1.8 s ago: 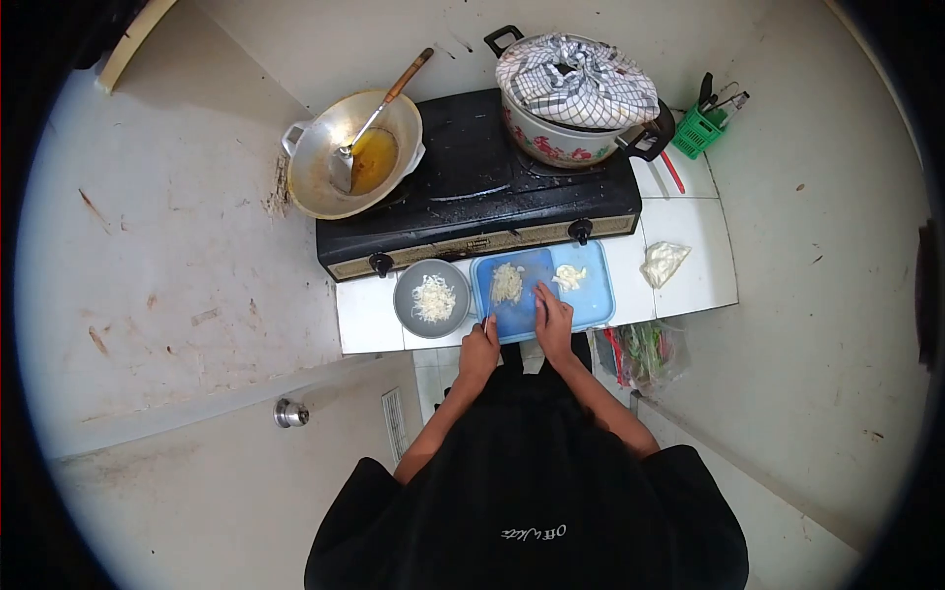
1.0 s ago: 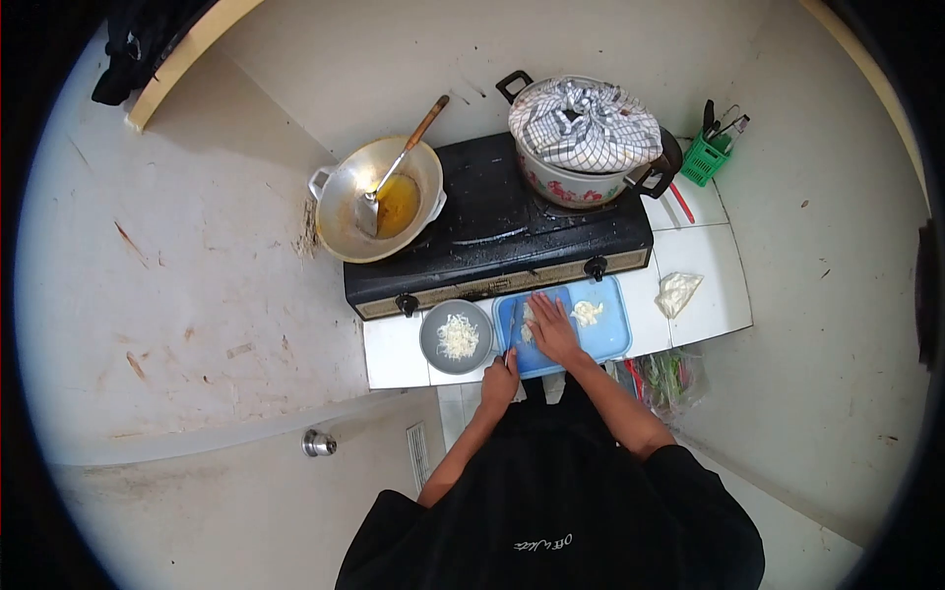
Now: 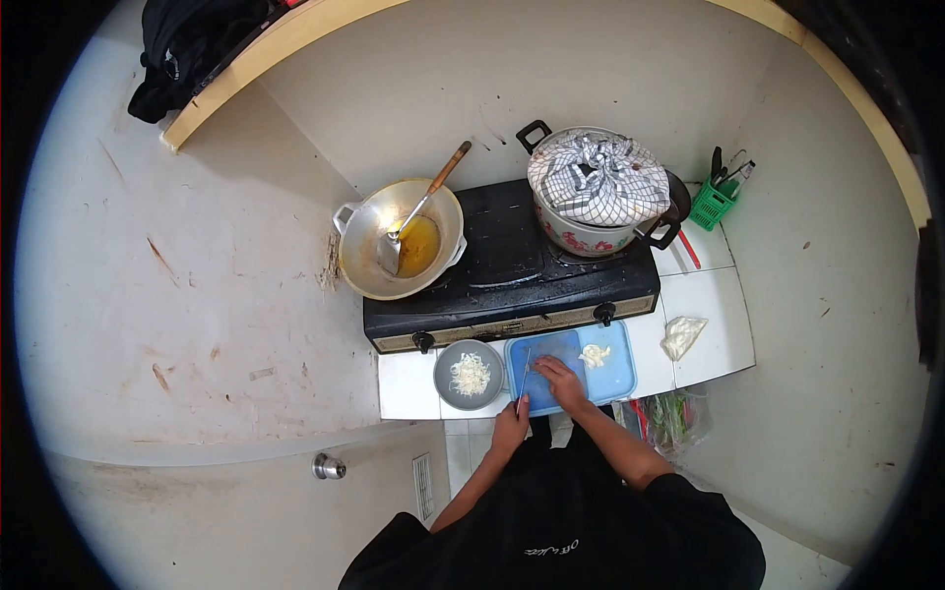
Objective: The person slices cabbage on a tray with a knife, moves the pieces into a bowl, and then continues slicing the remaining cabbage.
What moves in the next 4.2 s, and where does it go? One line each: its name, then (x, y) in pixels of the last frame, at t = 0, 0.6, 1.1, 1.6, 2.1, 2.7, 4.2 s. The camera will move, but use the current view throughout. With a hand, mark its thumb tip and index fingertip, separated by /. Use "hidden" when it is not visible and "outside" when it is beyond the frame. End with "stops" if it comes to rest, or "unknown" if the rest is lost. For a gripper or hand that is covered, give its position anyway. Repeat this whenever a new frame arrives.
small kitchen knife: (523, 381) (504, 376) (452, 393) (459, 385) (520, 378) (519, 382) (531, 400)
bunch of shredded cabbage: (540, 362) (543, 352) (461, 370) hidden hidden hidden hidden
left hand: (526, 397)/(520, 409) (507, 395)/(508, 408) (460, 408)/(474, 429) (466, 401)/(477, 423) (519, 396)/(514, 411) (518, 400)/(513, 414) (535, 399)/(526, 410)
right hand: (550, 376)/(535, 366) (539, 345)/(533, 336) (466, 372)/(459, 363) (479, 384)/(470, 374) (552, 371)/(544, 357) (562, 385)/(544, 373) (589, 364)/(589, 356)

